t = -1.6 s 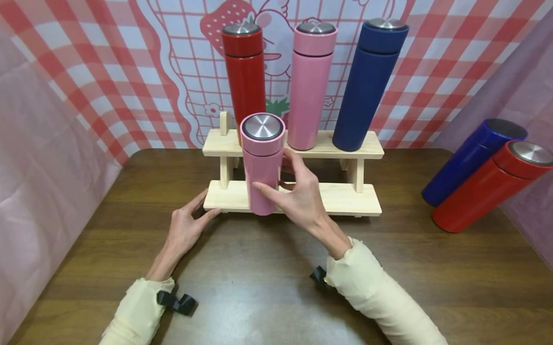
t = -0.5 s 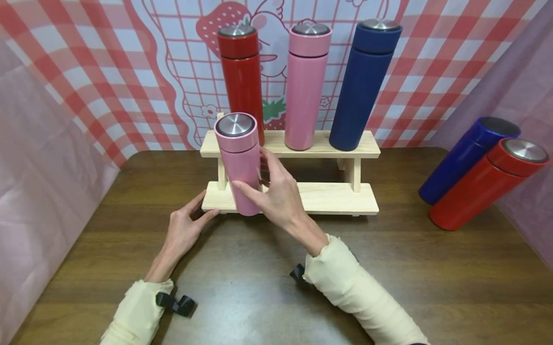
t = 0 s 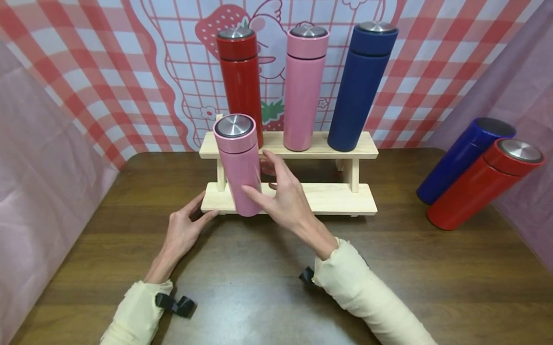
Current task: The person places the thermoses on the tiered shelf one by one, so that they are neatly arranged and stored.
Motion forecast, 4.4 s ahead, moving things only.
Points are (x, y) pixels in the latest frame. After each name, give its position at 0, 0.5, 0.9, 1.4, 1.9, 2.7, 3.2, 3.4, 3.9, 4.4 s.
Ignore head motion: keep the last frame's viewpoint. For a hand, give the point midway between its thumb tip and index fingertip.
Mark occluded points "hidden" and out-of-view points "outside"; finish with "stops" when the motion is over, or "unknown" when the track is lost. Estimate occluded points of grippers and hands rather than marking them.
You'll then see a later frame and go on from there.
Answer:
right hand: (259, 169) (286, 176) (308, 183) (342, 189) (370, 194) (413, 201) (438, 209) (453, 211) (473, 212) (481, 204)

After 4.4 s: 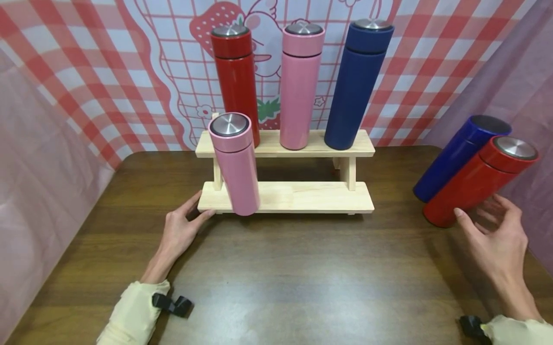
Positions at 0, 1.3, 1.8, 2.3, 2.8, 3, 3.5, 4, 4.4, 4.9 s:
red thermos: (478, 182) (477, 181) (478, 182) (482, 187) (483, 182) (480, 179) (466, 175) (447, 170) (429, 169) (410, 169)
right hand: (477, 201) (476, 187) (476, 187) (478, 192) (481, 190) (476, 188) (461, 185) (442, 182) (425, 182) (406, 181)

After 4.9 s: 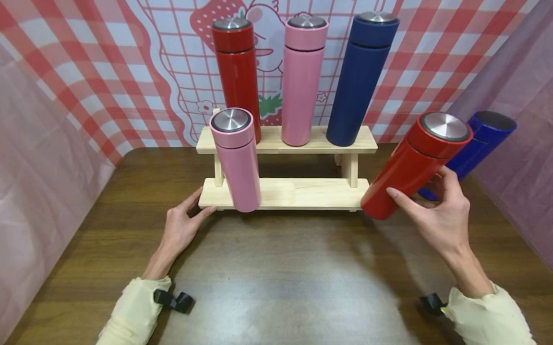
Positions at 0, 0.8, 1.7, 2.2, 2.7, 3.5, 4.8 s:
red thermos: (414, 166) (380, 162) (349, 161) (334, 161) (319, 159) (308, 157) (307, 157)
right hand: (409, 178) (378, 175) (350, 172) (337, 172) (322, 170) (312, 165) (339, 179)

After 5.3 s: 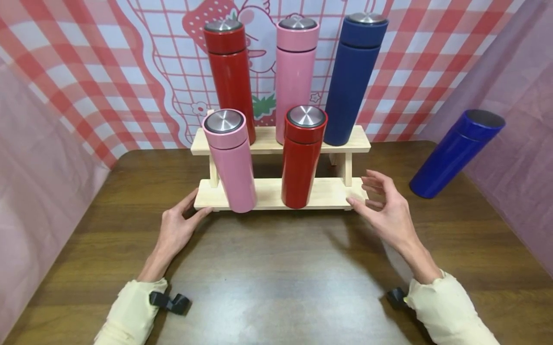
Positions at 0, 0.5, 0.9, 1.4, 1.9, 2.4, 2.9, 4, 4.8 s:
right hand: (361, 185) (388, 189) (411, 188) (437, 187) (458, 181) (460, 173) (457, 168) (452, 162) (453, 164)

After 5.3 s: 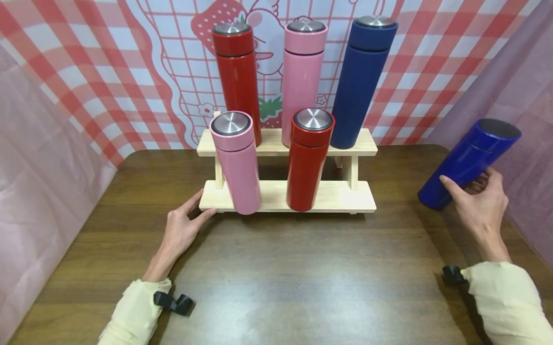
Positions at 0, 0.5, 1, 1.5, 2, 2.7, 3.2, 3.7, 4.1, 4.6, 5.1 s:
glossy royal blue thermos: (468, 164) (470, 163) (465, 161) (456, 157) (443, 155) (421, 154) (404, 154) (385, 155) (375, 158) (369, 159) (367, 159)
right hand: (463, 170) (463, 171) (457, 172) (447, 170) (433, 169) (414, 167) (398, 167) (383, 170) (375, 171) (370, 171) (369, 171)

